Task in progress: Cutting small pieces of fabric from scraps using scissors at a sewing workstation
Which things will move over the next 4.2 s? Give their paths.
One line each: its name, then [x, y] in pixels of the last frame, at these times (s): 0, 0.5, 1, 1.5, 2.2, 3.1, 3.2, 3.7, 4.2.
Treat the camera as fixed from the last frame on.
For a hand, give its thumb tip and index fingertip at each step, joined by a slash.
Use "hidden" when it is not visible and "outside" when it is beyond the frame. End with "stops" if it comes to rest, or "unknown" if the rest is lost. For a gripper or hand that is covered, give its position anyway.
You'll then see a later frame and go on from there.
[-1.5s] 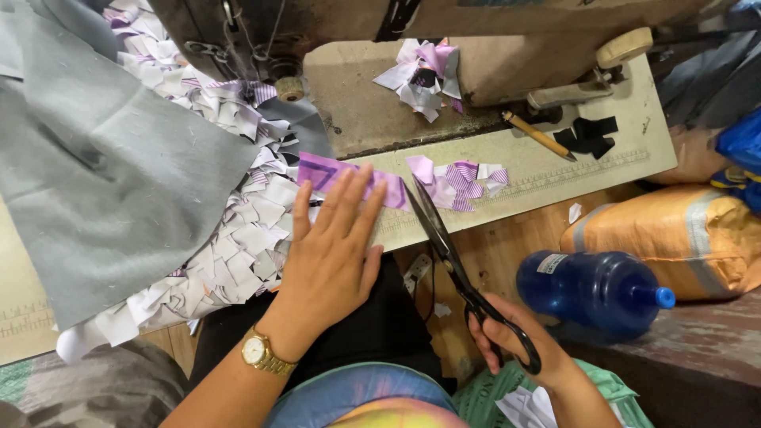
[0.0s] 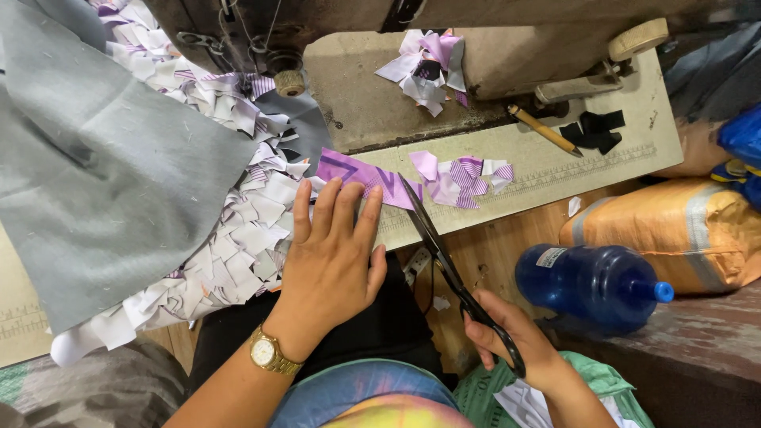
black scissors: [454, 277] [450, 269] [459, 263] [461, 290] [452, 288] [444, 276] [443, 274] [440, 260] [475, 268]
purple patterned fabric strip: [366, 180] [367, 180] [366, 179] [378, 181] [380, 184] [384, 193] [383, 193] [384, 194] [391, 196]
left hand: [381, 248]/[378, 190] [382, 248]/[378, 190] [382, 247]/[382, 193] [382, 251]/[379, 203] [381, 249]/[384, 211] [379, 247]/[386, 216] [380, 247]/[386, 217] [383, 247]/[386, 217] [399, 243]/[402, 214]
right hand: [465, 326]/[470, 330] [460, 315]/[472, 320] [472, 307]/[484, 318] [485, 342]/[480, 345] [461, 338]/[477, 346] [446, 316]/[465, 318] [445, 314]/[463, 313] [444, 301]/[468, 303] [488, 311]/[498, 325]

